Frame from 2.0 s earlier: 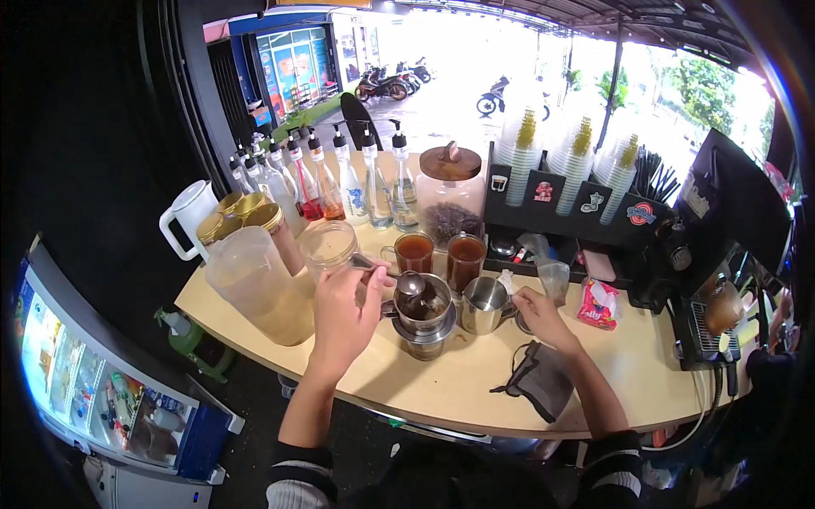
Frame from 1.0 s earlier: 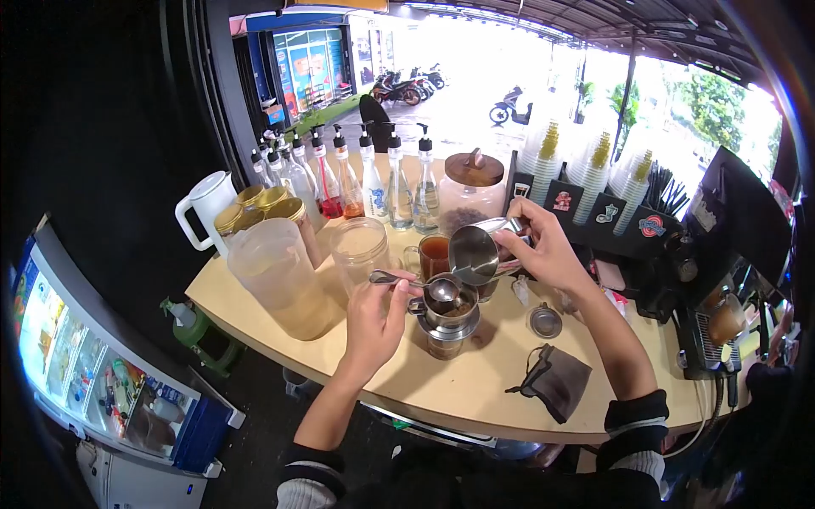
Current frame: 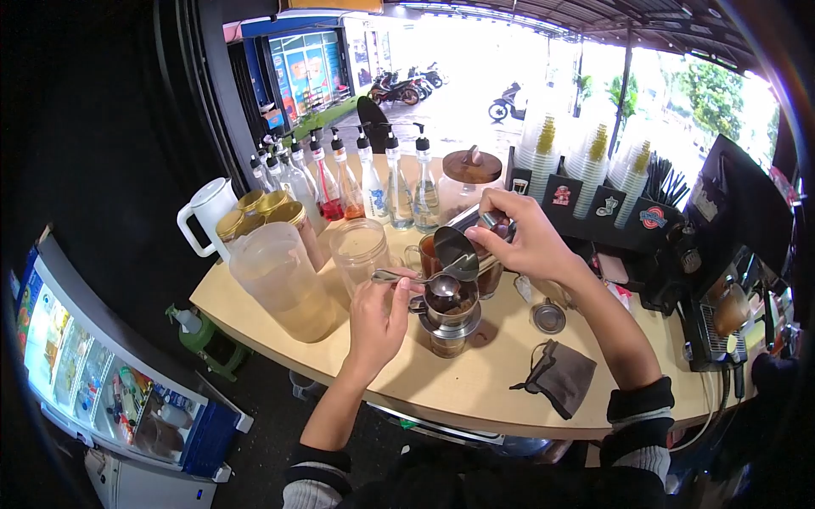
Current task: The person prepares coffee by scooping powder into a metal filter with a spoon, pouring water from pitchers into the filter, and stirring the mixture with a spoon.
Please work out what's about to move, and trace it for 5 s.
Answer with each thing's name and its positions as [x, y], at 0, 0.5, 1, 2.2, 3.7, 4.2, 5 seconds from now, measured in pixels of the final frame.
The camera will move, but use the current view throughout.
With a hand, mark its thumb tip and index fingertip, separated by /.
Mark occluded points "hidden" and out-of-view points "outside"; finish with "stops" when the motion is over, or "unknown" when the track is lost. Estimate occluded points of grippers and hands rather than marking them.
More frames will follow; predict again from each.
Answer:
metal spoon: [422, 281] [421, 283] [413, 280] [388, 275] [414, 281] stops
small steel pitcher: [467, 246] [464, 247] [469, 249] [461, 248] [479, 250] [466, 258] [518, 295]
left hand: [405, 282]/[411, 278] [405, 282]/[411, 280] [396, 280]/[405, 278] [370, 276]/[378, 271] [398, 282]/[403, 277] stops
right hand: [470, 233]/[495, 224] [467, 238]/[490, 223] [476, 238]/[492, 226] [466, 239]/[490, 225] [483, 242]/[505, 227] [473, 251]/[493, 234] [541, 272]/[546, 280]

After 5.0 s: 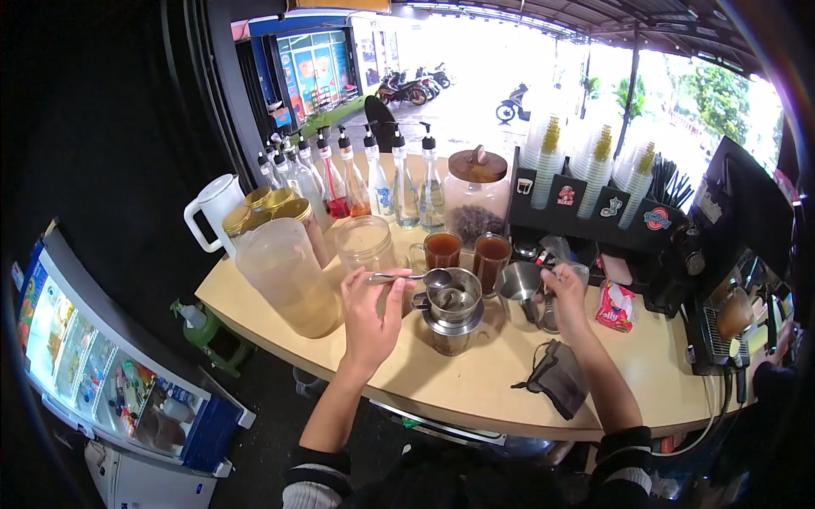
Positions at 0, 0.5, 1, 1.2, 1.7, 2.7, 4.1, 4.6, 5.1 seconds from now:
metal spoon: [411, 277] [424, 286] [465, 298] [473, 299] [465, 305] [470, 289] [550, 279] [572, 323] [542, 343]
small steel pitcher: [521, 293] [505, 310] [501, 316] stops
metal coffee filter: [453, 302] [453, 302] [453, 302] [453, 302] [453, 298] [461, 270] stops
left hand: [399, 281]/[406, 275] [417, 286]/[421, 283] [471, 314]/[472, 306] [431, 299]/[421, 292] [419, 292]/[426, 303] [420, 285]/[428, 290] [422, 285]/[423, 291] [420, 275]/[429, 284] [420, 268]/[427, 278]
right hand: [545, 271]/[549, 279] [530, 297]/[532, 304] [475, 319]/[470, 290] [480, 305]/[479, 291] [474, 315]/[470, 304] [484, 303]/[479, 292] [586, 280]/[571, 285] [582, 330]/[583, 326] [550, 353]/[545, 346]

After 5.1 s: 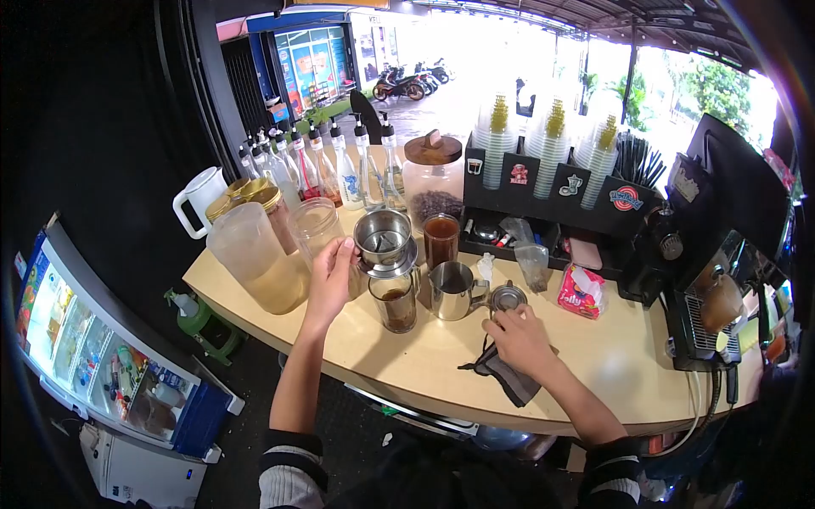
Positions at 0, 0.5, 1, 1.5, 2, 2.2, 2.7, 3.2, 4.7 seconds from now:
metal spoon: [492, 323] [472, 331] stops
metal coffee filter: [385, 242] [389, 263] [389, 274] stops
tall clear plastic jar: [321, 239] [321, 239] [321, 239] [321, 239] [332, 250] [334, 257] [339, 258] [338, 259] [331, 255]
left hand: [349, 240]/[360, 251] [353, 257]/[362, 271] [356, 266]/[362, 275] [312, 266]/[285, 242] [337, 287]/[313, 246] [337, 290]/[311, 243] [338, 287]/[305, 242] stops
right hand: [497, 334]/[490, 326] [474, 350]/[465, 343] [465, 348]/[458, 342] [442, 309]/[442, 304] [300, 248]/[302, 243] [313, 259]/[318, 259] [353, 281]/[349, 277] [351, 273]/[346, 263] [320, 272]/[317, 269]

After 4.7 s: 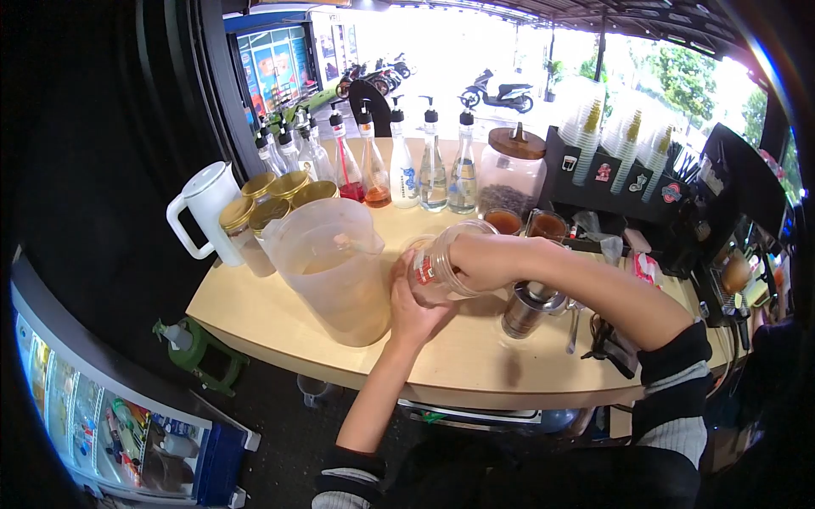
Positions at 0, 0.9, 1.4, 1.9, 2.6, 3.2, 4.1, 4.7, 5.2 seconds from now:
tall clear plastic jar: [453, 263] [448, 258] [432, 252] stops
white plastic scoop: hidden [472, 256] [550, 223] [587, 251] [582, 240] [580, 239] [584, 243] [585, 249] [575, 243]
right hand: [457, 286]/[445, 283] [504, 256]/[490, 245] [583, 227]/[567, 218] [613, 266]/[604, 249] [608, 253]/[600, 239] [605, 256]/[596, 239] [608, 262]/[599, 246] [607, 267]/[598, 250] [597, 260]/[591, 244]

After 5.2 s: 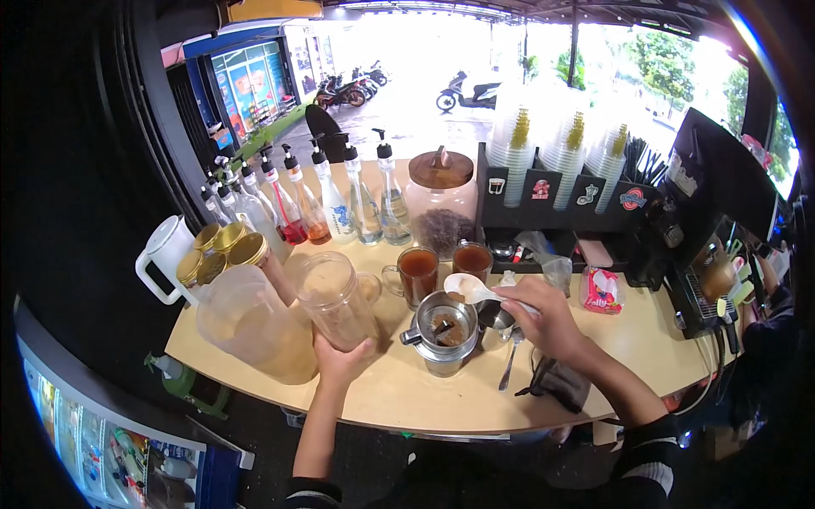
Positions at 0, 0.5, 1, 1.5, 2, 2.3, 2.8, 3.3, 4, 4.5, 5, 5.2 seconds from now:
small steel pitcher: [494, 323] [494, 323] [494, 323] [494, 323] [505, 327] [511, 331] [548, 324] [512, 384] [320, 410] [321, 400] [316, 394] [323, 391]
white plastic scoop: [478, 290] [353, 256] hidden hidden hidden hidden hidden hidden hidden hidden hidden hidden
left hand: [369, 340]/[332, 311] [369, 338]/[316, 307] [364, 335]/[315, 306] [411, 359]/[359, 329] [460, 353]/[414, 300] [455, 353]/[412, 308] [456, 353]/[414, 310] [349, 380]/[312, 356] [198, 288]/[232, 274] [202, 311]/[217, 291] [234, 324]/[243, 304] [238, 320]/[246, 301]
right hand: [507, 306]/[497, 290] [394, 259]/[385, 251] [366, 269]/[356, 259] [524, 315]/[521, 306] [518, 327]/[518, 332] [529, 318]/[530, 330] [567, 305]/[572, 311] [543, 337]/[547, 343] [364, 379]/[374, 386] [363, 377]/[371, 387] [354, 372]/[360, 380] [362, 370]/[368, 379]

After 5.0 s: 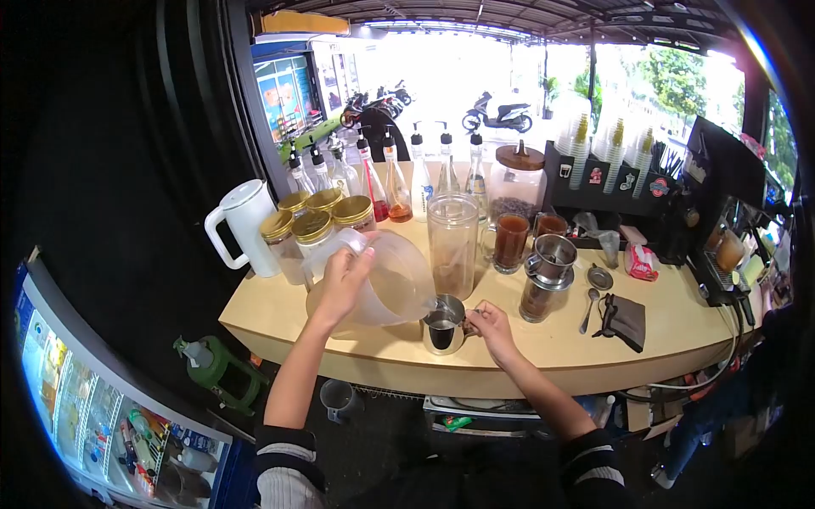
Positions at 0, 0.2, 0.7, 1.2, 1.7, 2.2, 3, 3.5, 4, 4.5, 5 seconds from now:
small steel pitcher: [443, 324] [451, 320] [456, 317] [455, 316] [455, 317] [454, 318] [452, 320] [457, 300] [484, 315] [603, 293] [636, 220]
large translucent plastic pitcher: [373, 279] [375, 278] [379, 279] [377, 278] [377, 281] [376, 282] [376, 287] [374, 269] [391, 256] stops
left hand: [367, 253]/[374, 238] [373, 249]/[378, 235] [386, 249]/[387, 234] [386, 251]/[386, 236] [387, 253]/[387, 237] [386, 255]/[386, 238] [389, 264]/[384, 243] [339, 234]/[349, 217] [335, 229]/[347, 214] [515, 299]/[486, 255] [557, 287]/[533, 250]

